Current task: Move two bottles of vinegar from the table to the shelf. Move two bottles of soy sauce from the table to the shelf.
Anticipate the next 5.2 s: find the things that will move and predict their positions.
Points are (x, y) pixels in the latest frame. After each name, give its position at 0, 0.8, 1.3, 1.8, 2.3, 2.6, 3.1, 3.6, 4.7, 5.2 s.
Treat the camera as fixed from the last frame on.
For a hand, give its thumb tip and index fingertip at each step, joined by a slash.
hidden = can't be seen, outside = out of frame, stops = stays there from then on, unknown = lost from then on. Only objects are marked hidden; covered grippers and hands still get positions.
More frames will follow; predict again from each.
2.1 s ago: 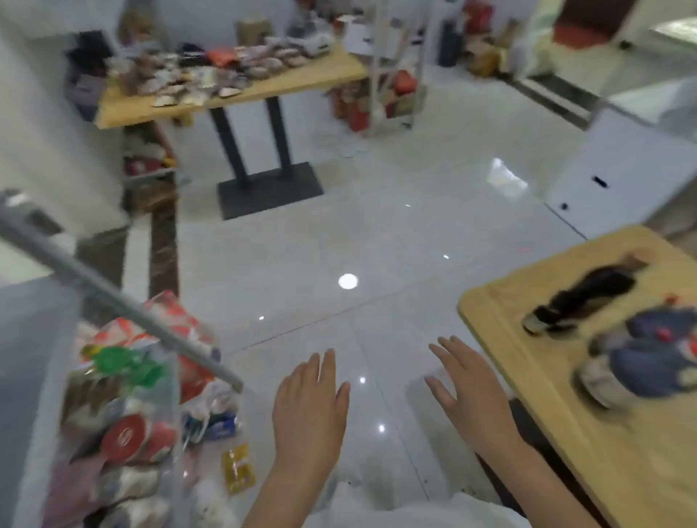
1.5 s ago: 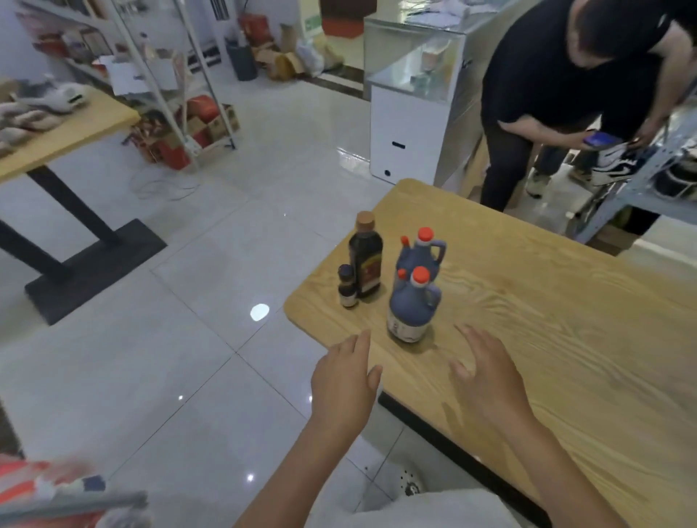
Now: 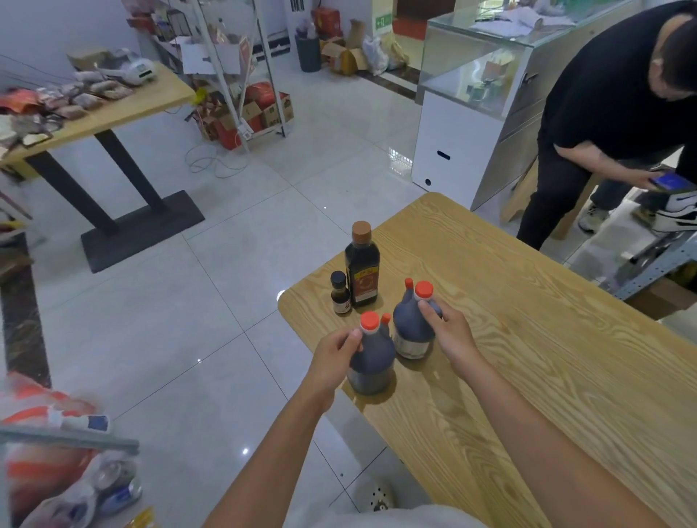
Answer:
dark vinegar jug with red cap: (371, 356) outside hidden hidden hidden hidden hidden hidden hidden hidden
dark vinegar jug with red cap: (414, 324) (79, 350) outside hidden hidden hidden hidden hidden hidden hidden
left hand: (356, 326)/(363, 347) outside unknown
right hand: (419, 299)/(412, 294) outside/(6, 337) unknown

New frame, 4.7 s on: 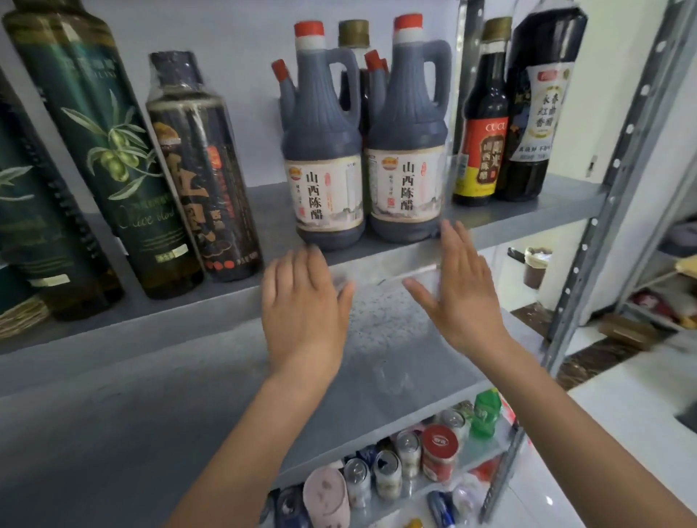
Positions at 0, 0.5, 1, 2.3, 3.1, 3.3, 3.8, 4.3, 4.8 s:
small black-capped bottle with white label: hidden hidden hidden hidden outside outside (607, 202) (533, 161) (519, 168)
dark bottle with red and yellow label: hidden hidden hidden hidden outside outside outside (630, 99) (578, 103)
left hand: (343, 281)/(300, 251) outside/(459, 511) unknown
right hand: (404, 273)/(442, 222) outside unknown

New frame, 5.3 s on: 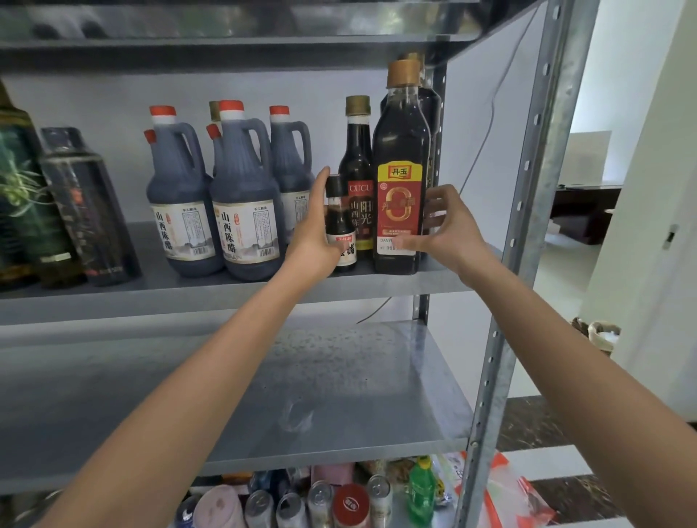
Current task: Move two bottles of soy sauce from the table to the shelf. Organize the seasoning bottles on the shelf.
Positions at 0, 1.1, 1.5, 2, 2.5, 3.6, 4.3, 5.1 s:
left hand: (346, 241)/(326, 167) (339, 253)/(324, 216) (273, 381)/(271, 349) outside outside outside outside outside
right hand: (390, 233)/(421, 197) (386, 237)/(404, 230) (326, 384)/(340, 345) outside outside outside outside outside

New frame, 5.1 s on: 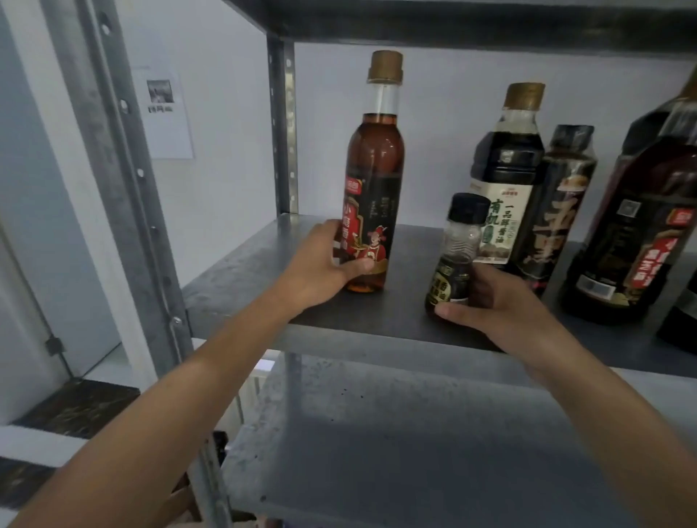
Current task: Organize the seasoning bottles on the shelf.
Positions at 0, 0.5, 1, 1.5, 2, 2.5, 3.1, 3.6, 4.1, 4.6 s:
tall amber sesame oil bottle: (372, 183) (323, 169) (319, 164) stops
small clear oil bottle with black cap: (457, 257) (365, 218) (352, 202) (347, 199) stops
soy sauce bottle with cream label: (504, 185) (504, 185) (504, 185) (504, 185) (504, 185) (504, 185) (504, 185) (504, 185) (495, 196) (441, 183)
dark bottle with gold lettering: (555, 212) (555, 212) (555, 212) (555, 212) (555, 212) (555, 212) (555, 212) (555, 212) (546, 212) (500, 204)
left hand: (374, 257)/(359, 224) (335, 225)/(306, 203) (330, 213)/(304, 197) (333, 225)/(310, 205) (332, 218)/(306, 201) (332, 218)/(307, 201) (313, 235)/(285, 216) (468, 301)/(440, 248) (479, 270)/(467, 234) (432, 245)/(421, 216)
right hand: (434, 310)/(433, 267) (347, 254)/(365, 230) (332, 233)/(359, 219) (340, 227)/(353, 211) (336, 219)/(351, 207) (336, 225)/(351, 209) (345, 255)/(361, 238) (520, 315)/(539, 272) (502, 284)/(546, 241) (463, 267)/(498, 235)

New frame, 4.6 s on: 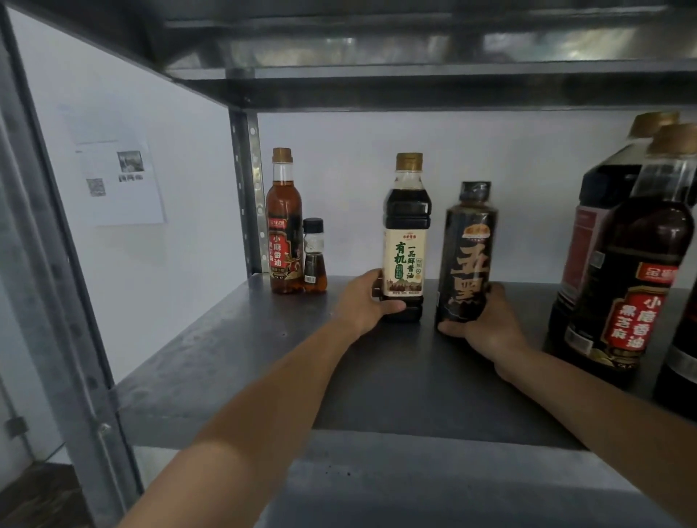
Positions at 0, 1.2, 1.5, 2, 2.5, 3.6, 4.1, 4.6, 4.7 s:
soy sauce bottle with cream label: (406, 240) (367, 228) (356, 230) (362, 227) stops
dark bottle with gold lettering: (467, 258) (422, 240) (425, 241) stops
left hand: (404, 303)/(392, 272) (384, 273)/(353, 257) (372, 272)/(347, 260) (355, 296)/(339, 285) (420, 354)/(398, 334) outside outside outside outside
right hand: (438, 326)/(471, 288) (398, 291)/(431, 264) (400, 293)/(433, 268) (416, 303)/(439, 290) (491, 380)/(485, 361) outside outside outside outside

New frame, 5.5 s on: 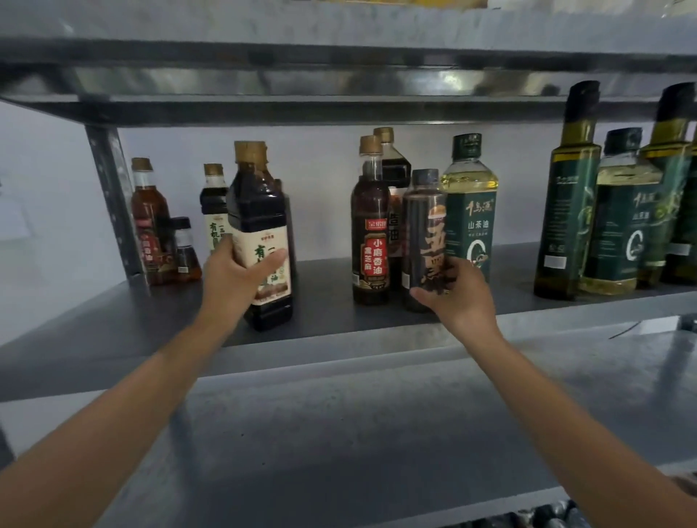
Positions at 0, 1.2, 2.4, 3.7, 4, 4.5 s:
soy sauce bottle with cream label: (260, 240) (232, 239) (238, 228) (245, 221) stops
dark bottle with gold lettering: (425, 241) (405, 241) (301, 236) (299, 231) stops
left hand: (282, 253)/(260, 238) (251, 251)/(237, 238) (253, 269)/(238, 243) (255, 256)/(243, 250) (258, 253)/(239, 248) (258, 250)/(238, 251)
right hand: (405, 289)/(434, 266) (376, 293)/(426, 268) (279, 281)/(314, 257) (276, 267)/(308, 252) (278, 268)/(303, 250) (276, 254)/(299, 239)

